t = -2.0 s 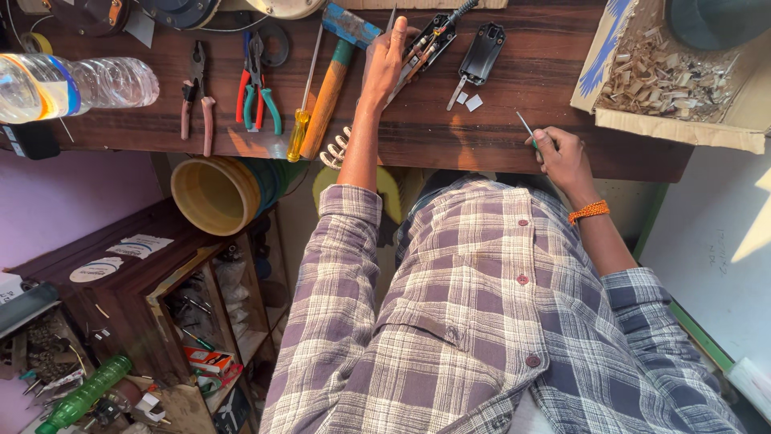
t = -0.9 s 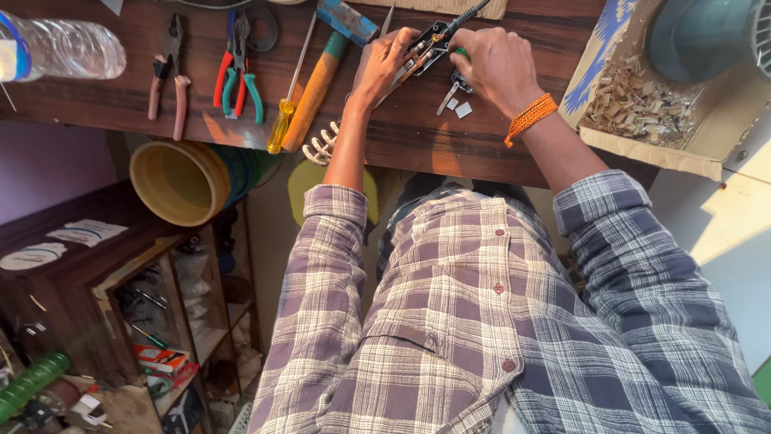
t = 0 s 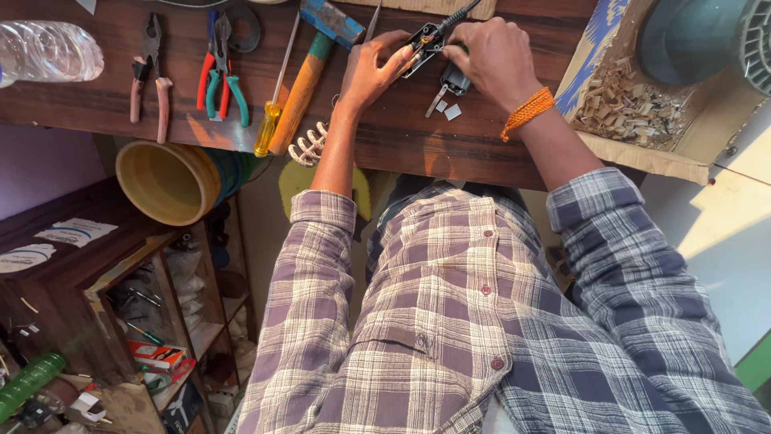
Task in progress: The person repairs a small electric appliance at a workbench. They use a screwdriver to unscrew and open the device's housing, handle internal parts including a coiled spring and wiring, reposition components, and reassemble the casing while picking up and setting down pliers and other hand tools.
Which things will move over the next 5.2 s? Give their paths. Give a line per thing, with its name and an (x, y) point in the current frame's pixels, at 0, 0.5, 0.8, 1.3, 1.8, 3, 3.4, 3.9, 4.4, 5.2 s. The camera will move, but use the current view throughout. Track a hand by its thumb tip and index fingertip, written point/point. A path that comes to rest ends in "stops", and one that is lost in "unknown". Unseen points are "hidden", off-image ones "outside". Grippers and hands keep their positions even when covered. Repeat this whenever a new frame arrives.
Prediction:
immersion heater with coil and black housing: (407, 63) (405, 64) (405, 64) (383, 106) (403, 83) (401, 84) (409, 86) (407, 85) (397, 83) (401, 77)
small green screwdriver: (455, 46) (443, 44) (459, 54) (488, 71) (518, 89) (485, 181) (510, 152) (500, 142) (477, 115) (472, 113)
left hand: (412, 50)/(409, 37) (405, 40)/(406, 36) (406, 39)/(409, 39) (442, 51)/(438, 53) (435, 36)/(434, 40) (405, 36)/(407, 50) (420, 81)/(418, 61) (417, 81)/(413, 51) (404, 76)/(411, 56) (415, 88)/(410, 39)
right hand: (445, 51)/(455, 43) (443, 46)/(457, 42) (438, 45)/(454, 44) (482, 62)/(471, 44) (528, 85)/(523, 86) (497, 184)/(487, 179) (516, 168)/(512, 146) (507, 156)/(498, 135) (484, 125)/(477, 111) (481, 123)/(476, 106)

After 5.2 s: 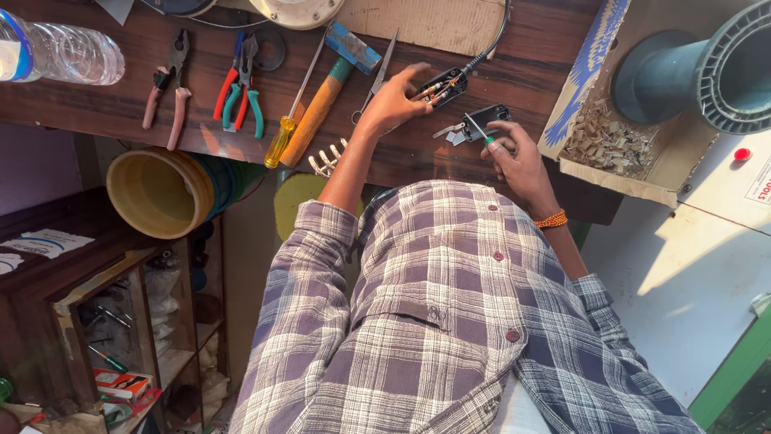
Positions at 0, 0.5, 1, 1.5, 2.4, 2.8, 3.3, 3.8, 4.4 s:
immersion heater with coil and black housing: (416, 101) (409, 112) (412, 113) (409, 117) (410, 119) (399, 125) stops
small green screwdriver: (484, 135) (492, 125) (465, 103) (463, 102) hidden hidden hidden (448, 75) (450, 78)
left hand: (429, 112)/(426, 68) (436, 119)/(441, 68) (444, 115)/(448, 68) (449, 111)/(445, 67) (453, 104)/(447, 64) (457, 97)/(449, 58) (452, 104)/(444, 67) (452, 100)/(442, 62) (448, 96)/(440, 62)
right hand: (493, 145)/(488, 129) (489, 134)/(490, 114) (464, 103)/(463, 89) (461, 105)/(459, 94) (466, 78)/(481, 69) (466, 89)/(472, 89) (462, 88)/(477, 87) (463, 84)/(462, 81) (468, 86)/(466, 77)

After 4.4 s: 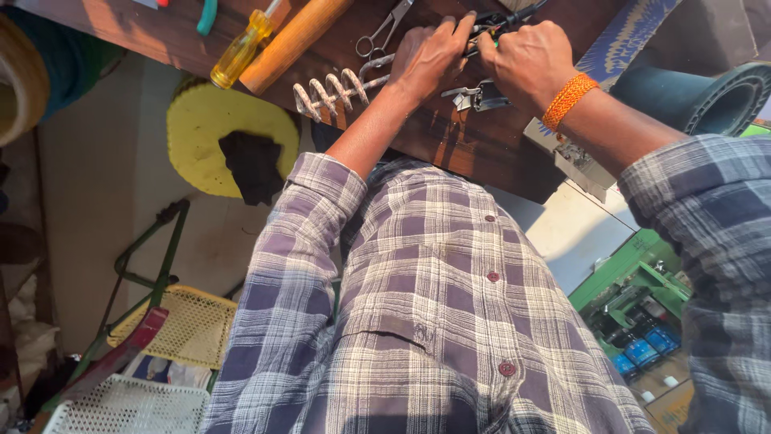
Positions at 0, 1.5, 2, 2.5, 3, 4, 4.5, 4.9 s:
immersion heater with coil and black housing: (392, 70) (387, 29) stops
small green screwdriver: (492, 43) (534, 20) stops
long yellow screwdriver shaft: hidden hidden hidden hidden hidden (173, 317) (478, 313) (548, 245)
translucent green screwdriver handle: hidden hidden hidden hidden hidden (270, 301) (554, 370) hidden
left hand: (464, 55)/(471, 13) (354, 264)/(348, 258) (284, 329)/(280, 325) (173, 347)/(168, 347) (68, 317)/(70, 318) (132, 353)/(124, 331) (351, 358)/(373, 341) (363, 269)/(368, 263)
right hand: (499, 57)/(498, 45) (422, 194)/(415, 191) (253, 264)/(254, 260) (136, 262)/(149, 252) outside (274, 304)/(264, 293) (574, 386)/(575, 374) (621, 310)/(611, 293)

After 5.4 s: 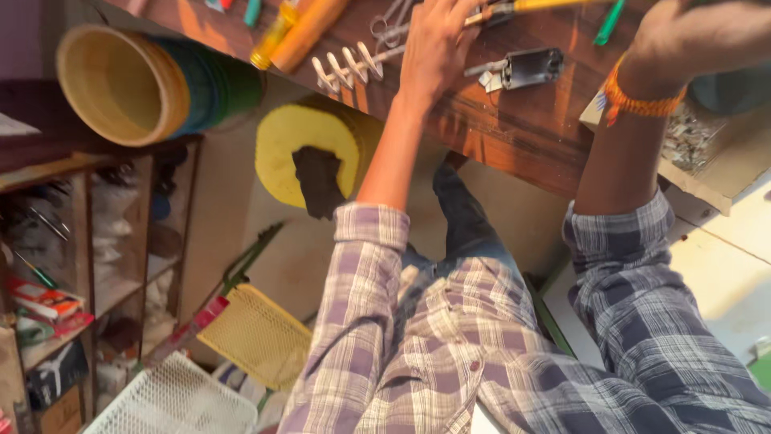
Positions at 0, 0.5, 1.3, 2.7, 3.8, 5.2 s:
immersion heater with coil and black housing: (398, 51) (402, 52) (413, 45) (415, 41) (418, 48) (429, 26)
left hand: (470, 37)/(476, 2) (496, 17)/outside (510, 12)/outside outside (512, 41)/outside (526, 31)/outside

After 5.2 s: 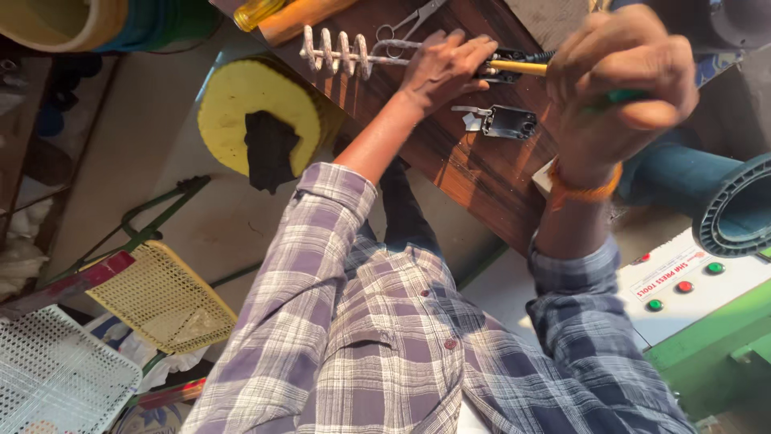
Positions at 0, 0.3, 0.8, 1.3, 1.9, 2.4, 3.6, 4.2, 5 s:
immersion heater with coil and black housing: (404, 55) (403, 59) (406, 51) (405, 57) (405, 57) (405, 57) (405, 57) (394, 43) (387, 45)
long yellow screwdriver shaft: (518, 66) (540, 67) (542, 85) (409, 153) (305, 139) (311, 168) (564, 162) (527, 84) (526, 84)
translucent green screwdriver handle: (620, 96) (601, 79) (663, 116) (556, 168) (475, 207) (455, 235) (683, 244) (632, 110) (638, 123)
left hand: (485, 90)/(493, 41) (482, 95)/(494, 45) (483, 106)/(515, 34) (395, 180)/(405, 181) (272, 126)/(271, 116) (293, 161)/(295, 147) (441, 159)/(444, 144) (441, 63)/(462, 20) (452, 78)/(468, 29)
right hand: (664, 130)/(610, 89) (733, 109)/(655, 97) outside/(711, 111) unknown

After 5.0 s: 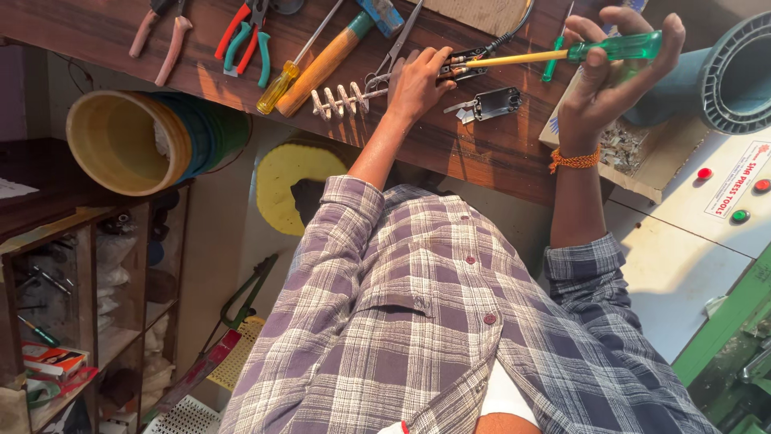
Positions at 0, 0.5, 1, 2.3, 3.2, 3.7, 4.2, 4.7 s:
immersion heater with coil and black housing: (392, 84) (392, 82) (407, 77) (425, 69) (439, 66) (425, 59) stops
long yellow screwdriver shaft: (512, 60) (514, 55) (585, 101) (538, 118) (596, 37) outside (549, 1) outside
translucent green screwdriver handle: (619, 48) (621, 51) (708, 67) (454, 64) (758, 18) outside outside outside
hammer with blue head and wooden handle: (333, 58) (333, 58) (337, 48) (400, 51) (397, 57) stops
left hand: (454, 87)/(452, 45) (448, 89)/(452, 46) (354, 46)/(345, 21) (422, 43)/(427, 20) (461, 66)/(463, 28) (440, 59)/(447, 23) (461, 59)/(463, 11) (466, 40)/(467, 25)
right hand: (604, 53)/(686, 20) (594, 54)/(684, 27) (675, 52)/(700, 13) (449, 69)/(446, 47) outside outside outside outside

